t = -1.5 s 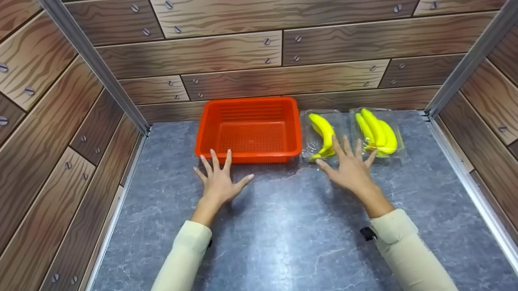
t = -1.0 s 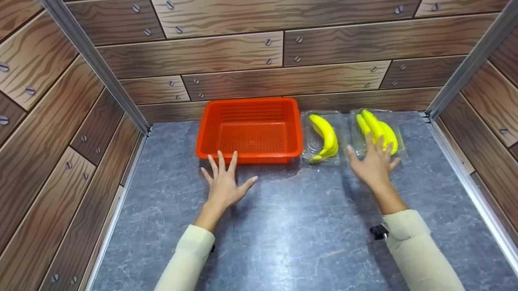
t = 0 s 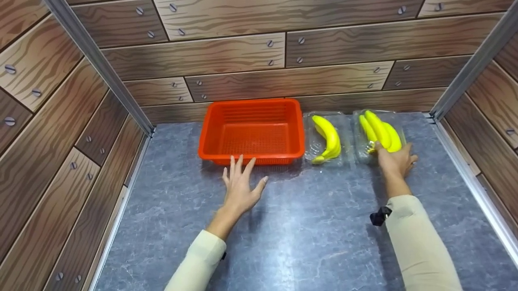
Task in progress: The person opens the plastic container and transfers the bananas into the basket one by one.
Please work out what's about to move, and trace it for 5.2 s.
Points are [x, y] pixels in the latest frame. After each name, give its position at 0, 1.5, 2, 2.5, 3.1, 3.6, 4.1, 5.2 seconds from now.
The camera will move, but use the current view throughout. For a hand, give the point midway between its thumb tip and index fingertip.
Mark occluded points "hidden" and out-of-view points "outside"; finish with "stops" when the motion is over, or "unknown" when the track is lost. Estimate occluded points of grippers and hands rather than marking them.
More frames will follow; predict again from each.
clear plastic clamshell container: [380, 135] [386, 151] [394, 161] [397, 170] [397, 180] [395, 190] [396, 191] [379, 196]
bunch of three yellow bananas: [380, 132] [386, 150] [395, 160] [398, 169] [398, 179] [395, 187] [395, 188] [379, 192]
left hand: [269, 171] [273, 183] [285, 185] [317, 188] [361, 178] [368, 186] [366, 185] [350, 192]
right hand: [399, 146] [416, 159] [428, 166] [430, 171] [429, 182] [422, 189] [420, 188] [402, 189]

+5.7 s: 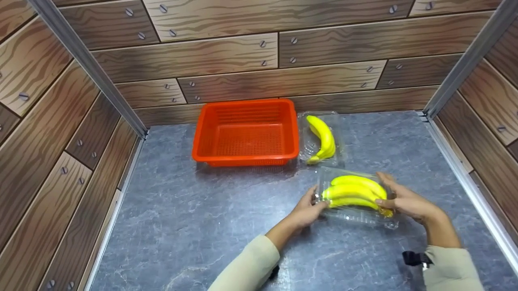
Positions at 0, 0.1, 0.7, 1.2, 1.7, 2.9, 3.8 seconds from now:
clear plastic clamshell container: [356, 196] [352, 196] [331, 197] [308, 197] [290, 197] stops
bunch of three yellow bananas: [355, 192] [351, 192] [330, 193] [307, 192] [291, 192] stops
left hand: [330, 194] [326, 194] [306, 196] [286, 196] [266, 197] [261, 197] [285, 193]
right hand: [379, 189] [376, 188] [356, 188] [334, 188] [317, 186] [318, 188] [321, 197]

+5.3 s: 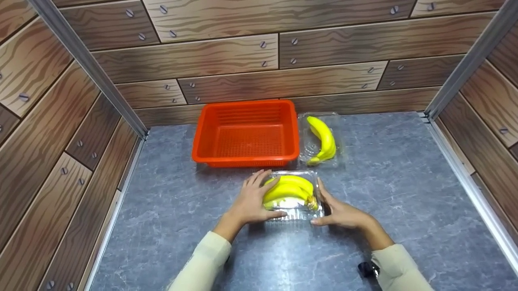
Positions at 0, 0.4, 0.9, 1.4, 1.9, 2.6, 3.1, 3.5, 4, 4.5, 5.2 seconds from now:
left hand: [290, 197] [290, 197] [290, 197] [291, 198] [301, 199] unknown

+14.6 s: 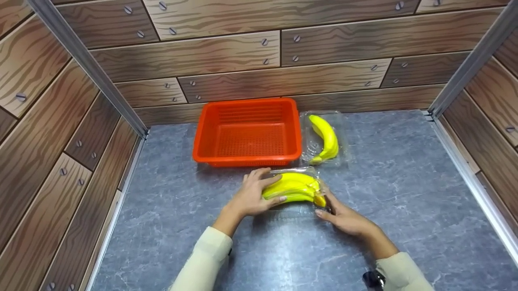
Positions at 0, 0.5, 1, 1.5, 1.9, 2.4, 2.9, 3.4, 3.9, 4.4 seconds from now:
bunch of three yellow bananas: [291, 188] [291, 188] [291, 188] [291, 188] [291, 188] [291, 188] [292, 197] [293, 198] [293, 198] [294, 203]
left hand: [290, 189] [290, 187] [289, 185] [290, 189] [291, 184] [286, 173] [274, 153] [268, 146] [271, 150] [269, 154]
right hand: [325, 198] [326, 197] [324, 198] [324, 198] [324, 199] [323, 198] [327, 201] [327, 203] [327, 203] [327, 208]

